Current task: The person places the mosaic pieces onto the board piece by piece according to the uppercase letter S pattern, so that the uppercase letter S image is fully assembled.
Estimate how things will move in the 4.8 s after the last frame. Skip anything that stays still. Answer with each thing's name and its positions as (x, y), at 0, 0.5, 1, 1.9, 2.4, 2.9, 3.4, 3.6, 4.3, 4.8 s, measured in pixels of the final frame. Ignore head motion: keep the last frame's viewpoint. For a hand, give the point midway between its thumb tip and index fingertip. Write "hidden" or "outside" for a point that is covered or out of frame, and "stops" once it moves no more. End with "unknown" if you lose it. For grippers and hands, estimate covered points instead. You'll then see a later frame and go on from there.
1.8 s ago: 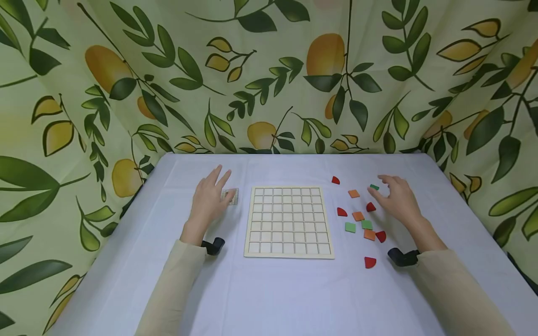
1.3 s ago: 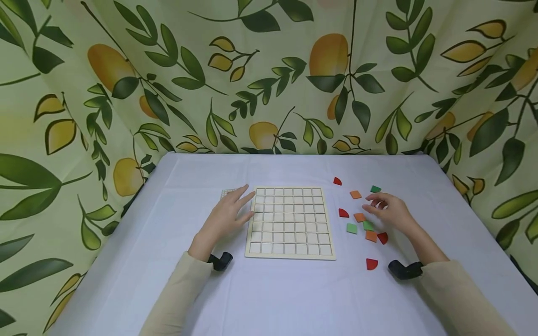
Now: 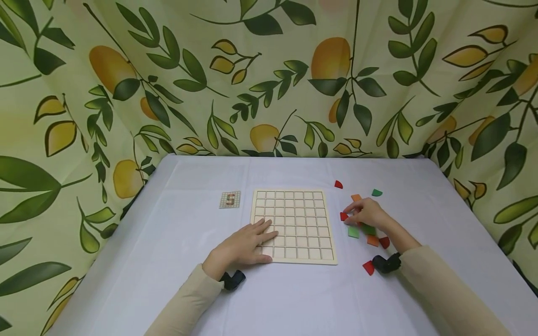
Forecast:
red quarter-circle mosaic piece: (344, 217) (344, 215) (338, 211) (323, 206) (314, 204) (309, 204) (305, 204) stops
right hand: (348, 218) (348, 217) (342, 212) (327, 208) (318, 206) (313, 206) (307, 206) stops

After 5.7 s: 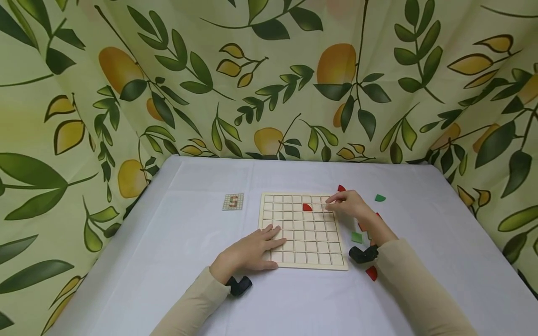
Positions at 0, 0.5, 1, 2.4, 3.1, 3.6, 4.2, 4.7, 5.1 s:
orange square mosaic piece: (360, 203) (360, 203) (360, 203) (359, 203) (356, 202) (349, 202) (341, 203) (334, 202) (328, 201)
right hand: (330, 206) (346, 203) (358, 199) (368, 204) (364, 203) (355, 204) (347, 205) (341, 204) (334, 203)

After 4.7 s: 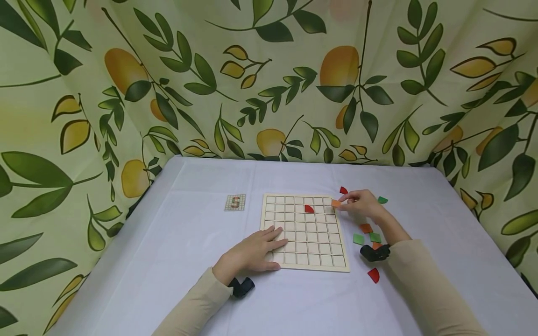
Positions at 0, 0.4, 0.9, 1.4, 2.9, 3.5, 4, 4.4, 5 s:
orange square mosaic piece: (336, 203) (330, 202) (324, 204) (316, 206) (302, 207) stops
right hand: (343, 205) (336, 205) (329, 206) (321, 210) (307, 210) stops

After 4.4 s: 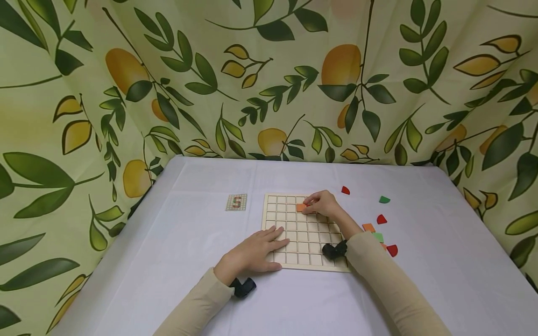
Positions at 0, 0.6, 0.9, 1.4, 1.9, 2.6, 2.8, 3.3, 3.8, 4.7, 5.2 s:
right hand: (305, 209) (309, 211) (312, 210) (321, 210) (334, 210) (354, 212) (361, 212) (376, 213) (383, 216) (387, 220) (386, 220)

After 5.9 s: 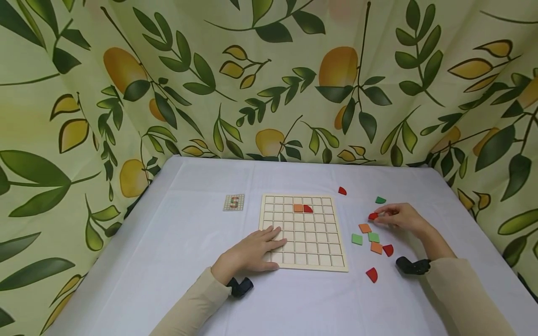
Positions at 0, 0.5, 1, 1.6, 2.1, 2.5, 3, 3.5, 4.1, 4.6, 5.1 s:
red quarter-circle mosaic piece: (373, 217) (364, 216) (354, 215) (347, 214) (340, 213) (335, 212) (328, 210) (320, 208) (312, 209) (305, 209) (299, 207)
right hand: (379, 219) (370, 218) (360, 217) (352, 217) (345, 215) (340, 214) (333, 211) (325, 209) (317, 211) (309, 211) (304, 208)

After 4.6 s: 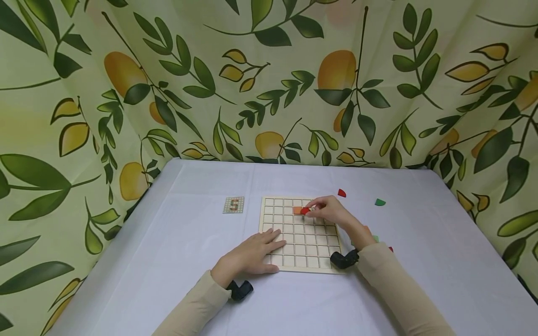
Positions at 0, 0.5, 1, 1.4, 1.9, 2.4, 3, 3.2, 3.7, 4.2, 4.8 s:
red quarter-circle mosaic piece: (304, 211) (299, 209) (293, 207) (290, 207) (289, 209) stops
right hand: (308, 213) (304, 210) (297, 208) (294, 207) (293, 210) (292, 212) (293, 211) (293, 211) (294, 211) (298, 214) (308, 214)

